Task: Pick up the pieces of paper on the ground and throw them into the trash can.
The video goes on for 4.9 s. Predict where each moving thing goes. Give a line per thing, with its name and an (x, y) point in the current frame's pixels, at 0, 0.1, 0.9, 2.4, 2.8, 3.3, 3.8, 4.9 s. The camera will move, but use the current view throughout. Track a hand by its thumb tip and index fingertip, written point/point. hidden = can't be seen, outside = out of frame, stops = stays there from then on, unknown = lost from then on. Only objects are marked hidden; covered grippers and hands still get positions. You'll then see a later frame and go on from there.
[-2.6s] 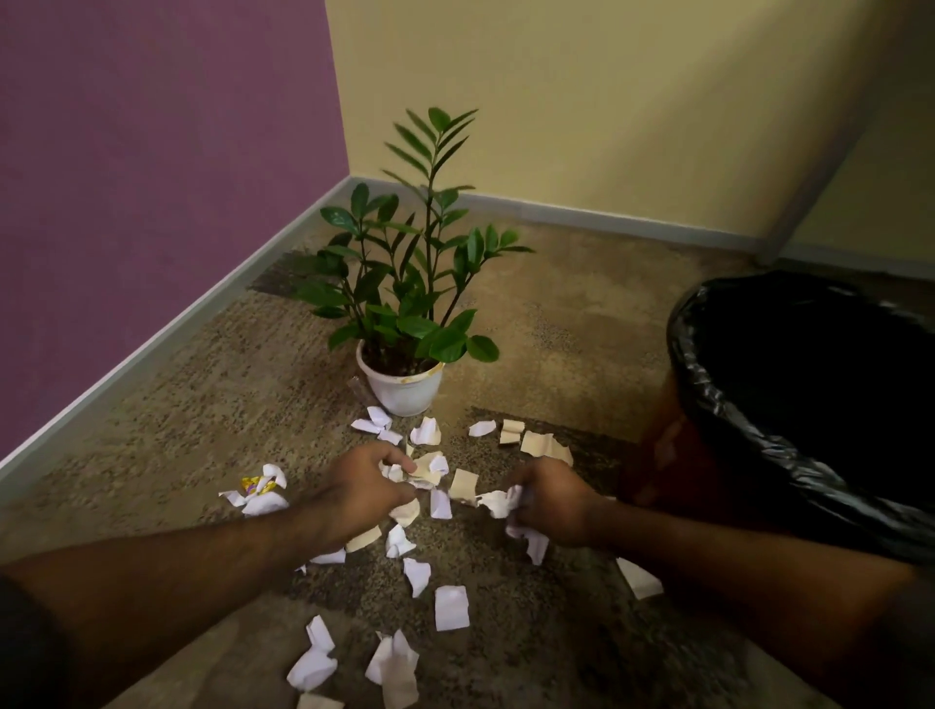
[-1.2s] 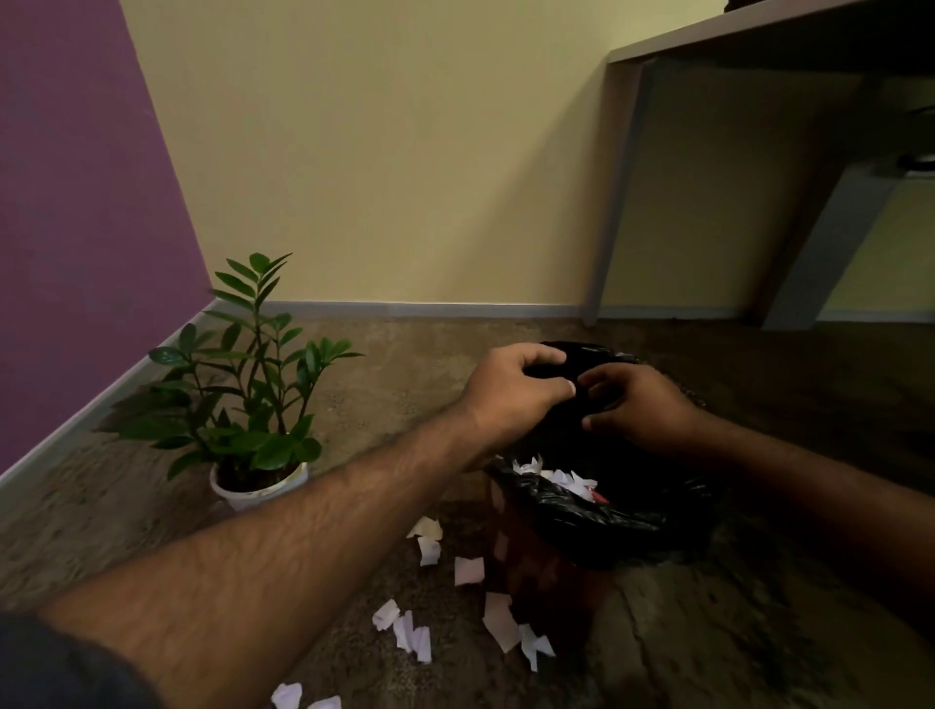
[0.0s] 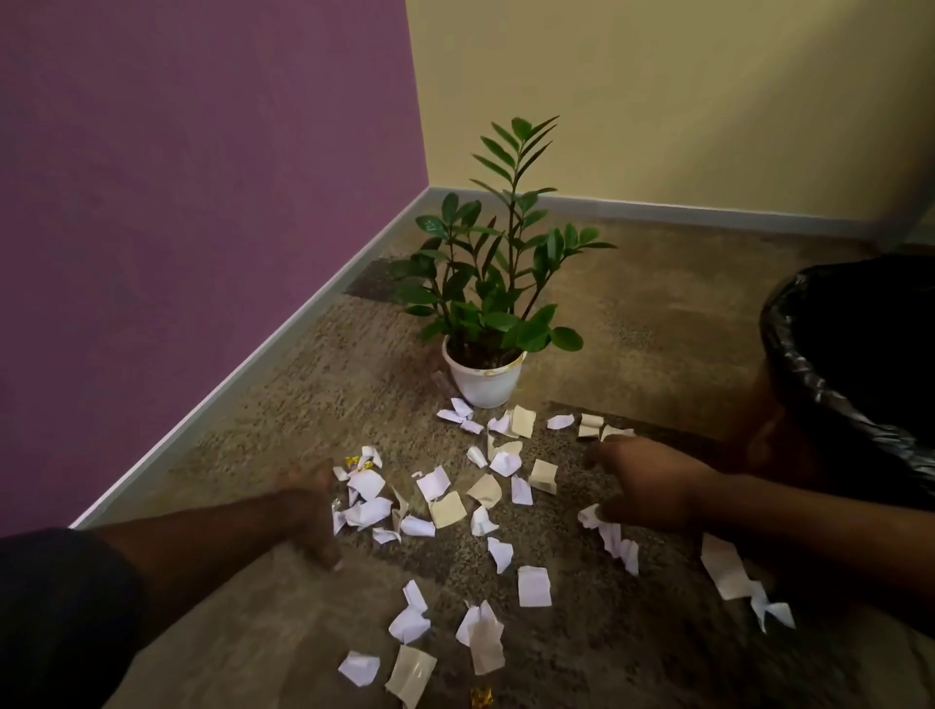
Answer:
bunch of white and tan paper scraps: (383, 504) (377, 506) (418, 497) (528, 467) (639, 361) (931, 251) hidden hidden
bunch of white and tan paper scraps: (511, 465) (511, 465) (505, 455) (602, 470) (765, 342) outside hidden hidden
left hand: (352, 562)/(343, 466) (364, 559)/(335, 460) (407, 511)/(407, 488) (520, 478)/(540, 460) (667, 388)/(680, 360) outside (893, 320)/(915, 248) (335, 556)/(317, 538)
right hand: (594, 507)/(579, 455) (586, 514)/(563, 451) (507, 485)/(513, 406) (596, 481)/(589, 470) (715, 359)/(721, 342) outside outside (571, 555)/(551, 512)

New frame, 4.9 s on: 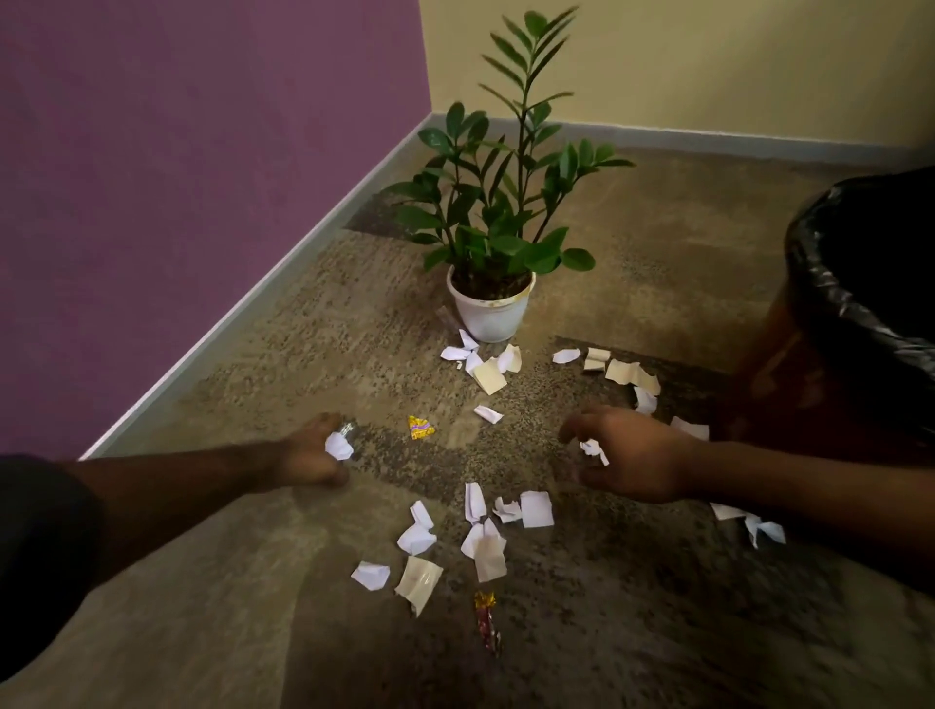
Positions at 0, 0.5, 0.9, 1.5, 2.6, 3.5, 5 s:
pile of white and tan paper scraps: (460, 538) (455, 533) (458, 541) (456, 558) (626, 407) outside hidden
left hand: (345, 476)/(326, 462) (424, 616)/(433, 496) (440, 602)/(457, 498) (433, 573)/(445, 562) (483, 512)/(480, 517) outside (510, 363)/(470, 351)
right hand: (573, 474)/(555, 436) (509, 550)/(485, 467) (479, 627)/(470, 496) (472, 619)/(468, 612) (643, 408)/(615, 393) outside (583, 394)/(614, 357)

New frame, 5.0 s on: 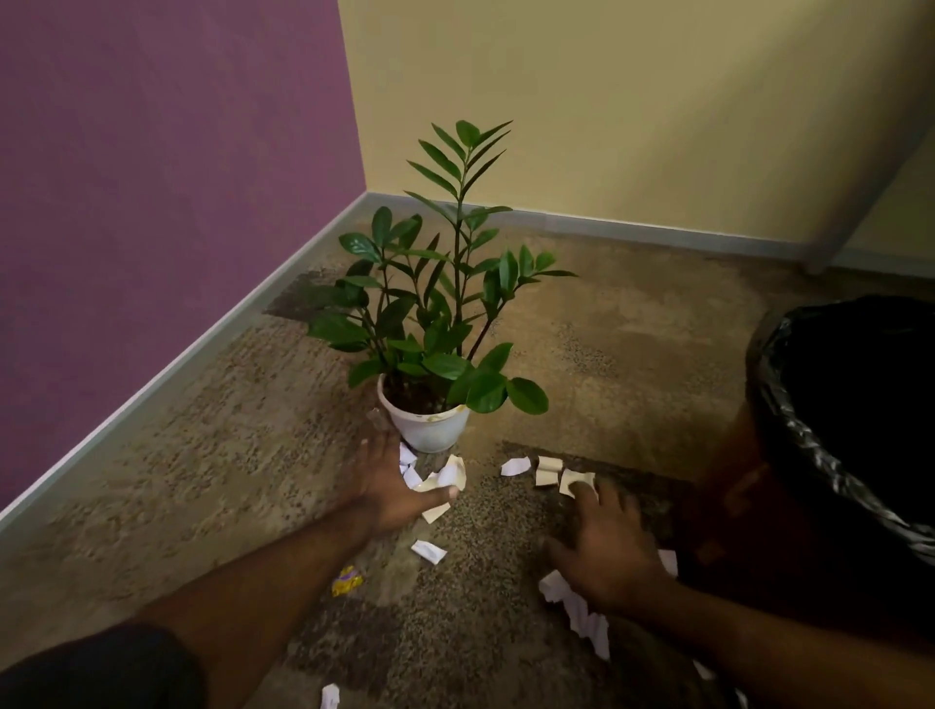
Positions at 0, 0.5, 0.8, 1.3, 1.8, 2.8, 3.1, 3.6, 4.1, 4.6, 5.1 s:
cluster of white and tan paper scraps: (431, 479) (449, 465) (444, 503) (477, 517) (733, 379) hidden hidden hidden hidden hidden hidden
handful of tan and white paper scraps: (570, 481) (591, 496) (558, 585) (593, 585) (836, 352) hidden hidden hidden hidden hidden hidden
pinkish and white paper scraps: (700, 638) (700, 638) (700, 638) (700, 638) (700, 638) (700, 638) (700, 638) (696, 610) (670, 588) (696, 647) (616, 605)
white paper scrap: (514, 466) (514, 466) (514, 466) (514, 466) (514, 466) (514, 466) (514, 466) (514, 466) (508, 509) (501, 557) (575, 532)
white paper scrap: hidden hidden hidden hidden outside outside outside (624, 631) (573, 546) hidden hidden
left hand: (453, 489)/(406, 472) (496, 494)/(472, 448) (479, 520)/(465, 510) (492, 516)/(485, 525) (764, 348)/(746, 364) (767, 401)/(787, 376) (592, 586)/(590, 559) (592, 636)/(611, 612) (540, 521)/(540, 493) (507, 550)/(505, 544) (574, 521)/(572, 504)
right hand: (540, 532)/(570, 479) (524, 487)/(520, 464) (522, 574)/(538, 537) (591, 582)/(582, 568) (819, 353)/(772, 360) (919, 456)/(903, 422) outside/(678, 646) (690, 658)/(652, 579) (688, 623)/(662, 570) (710, 685)/(680, 634) (633, 609)/(609, 600)

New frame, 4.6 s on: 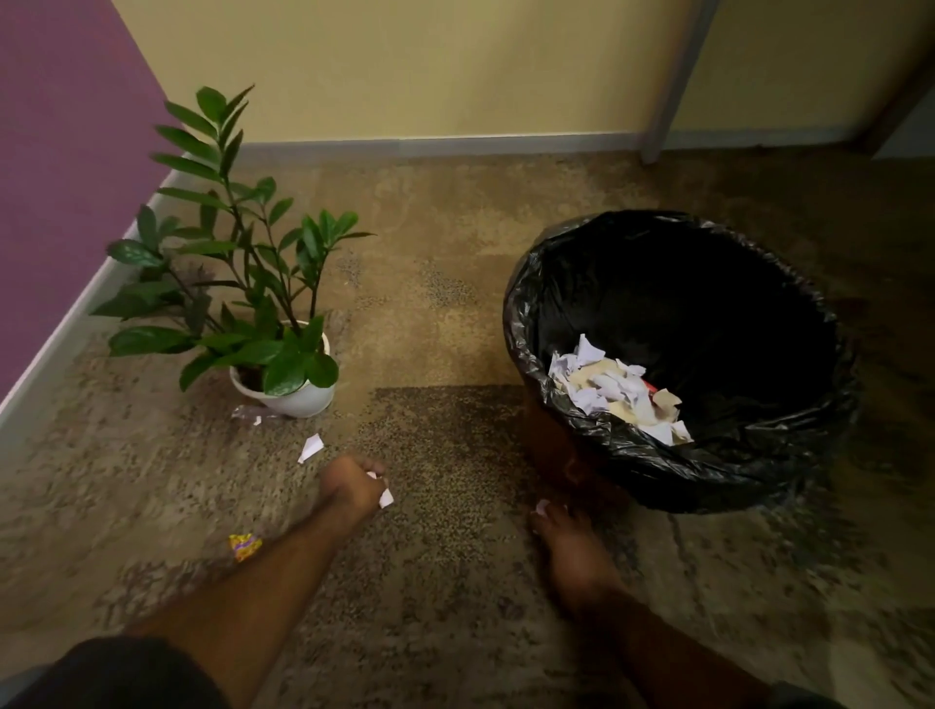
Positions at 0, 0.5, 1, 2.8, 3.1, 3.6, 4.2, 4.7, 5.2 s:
pinkish and white paper scraps: (545, 509) (460, 503) (555, 314) hidden hidden hidden hidden hidden hidden
white paper scrap: (380, 488) (409, 461) (516, 263) hidden hidden hidden hidden hidden hidden
left hand: (383, 482)/(383, 477) (408, 452)/(405, 439) (501, 263)/(491, 241) (243, 627)/(178, 708) (268, 641)/(238, 619) (264, 539)/(250, 506) (242, 556)/(255, 526) stops
right hand: (543, 534)/(526, 504) (458, 506)/(441, 504) (526, 308)/(518, 291) (290, 539)/(290, 506) (299, 549)/(294, 541) (302, 486)/(293, 471) (256, 454)/(243, 444) (233, 446)/(240, 422) (282, 487)/(278, 478)

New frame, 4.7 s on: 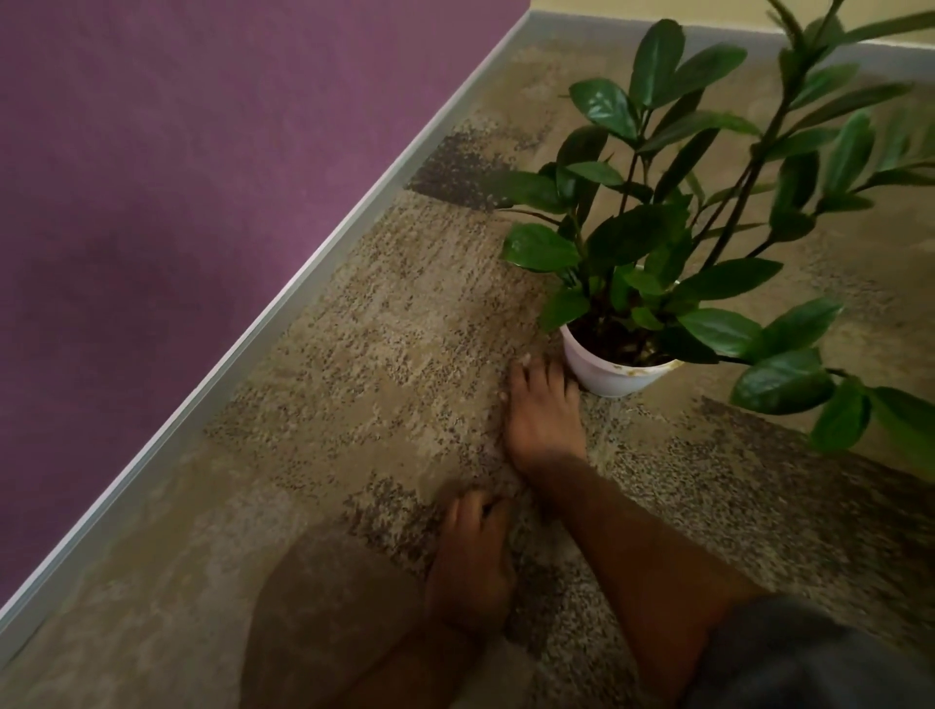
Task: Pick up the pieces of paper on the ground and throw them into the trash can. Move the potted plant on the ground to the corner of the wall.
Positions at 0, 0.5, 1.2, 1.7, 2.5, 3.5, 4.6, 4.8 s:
left hand: (496, 545)/(507, 509) (498, 540)/(514, 505) (520, 534)/(542, 508) outside unknown
right hand: (512, 396)/(522, 368) (553, 473)/(549, 457) (733, 569)/(711, 575) outside unknown

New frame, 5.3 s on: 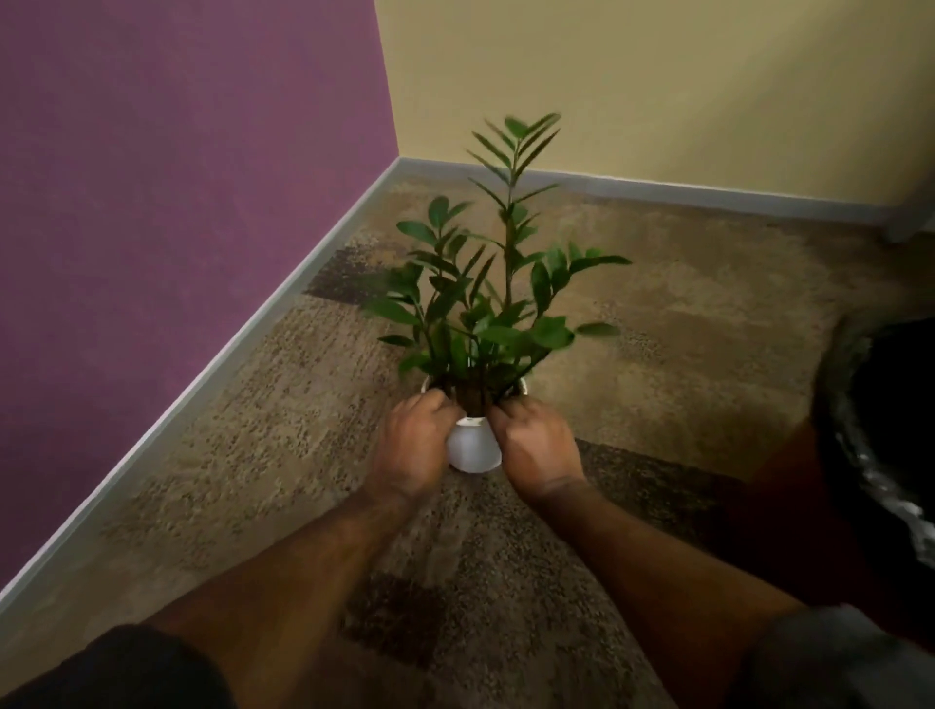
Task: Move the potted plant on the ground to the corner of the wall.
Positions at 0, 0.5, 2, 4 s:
potted plant in white pot: (479, 336) (565, 2) hidden (438, 147)
left hand: (454, 438)/(458, 428) (486, 375)/(500, 332) unknown
right hand: (511, 459)/(508, 445) (673, 301)/(615, 327) unknown

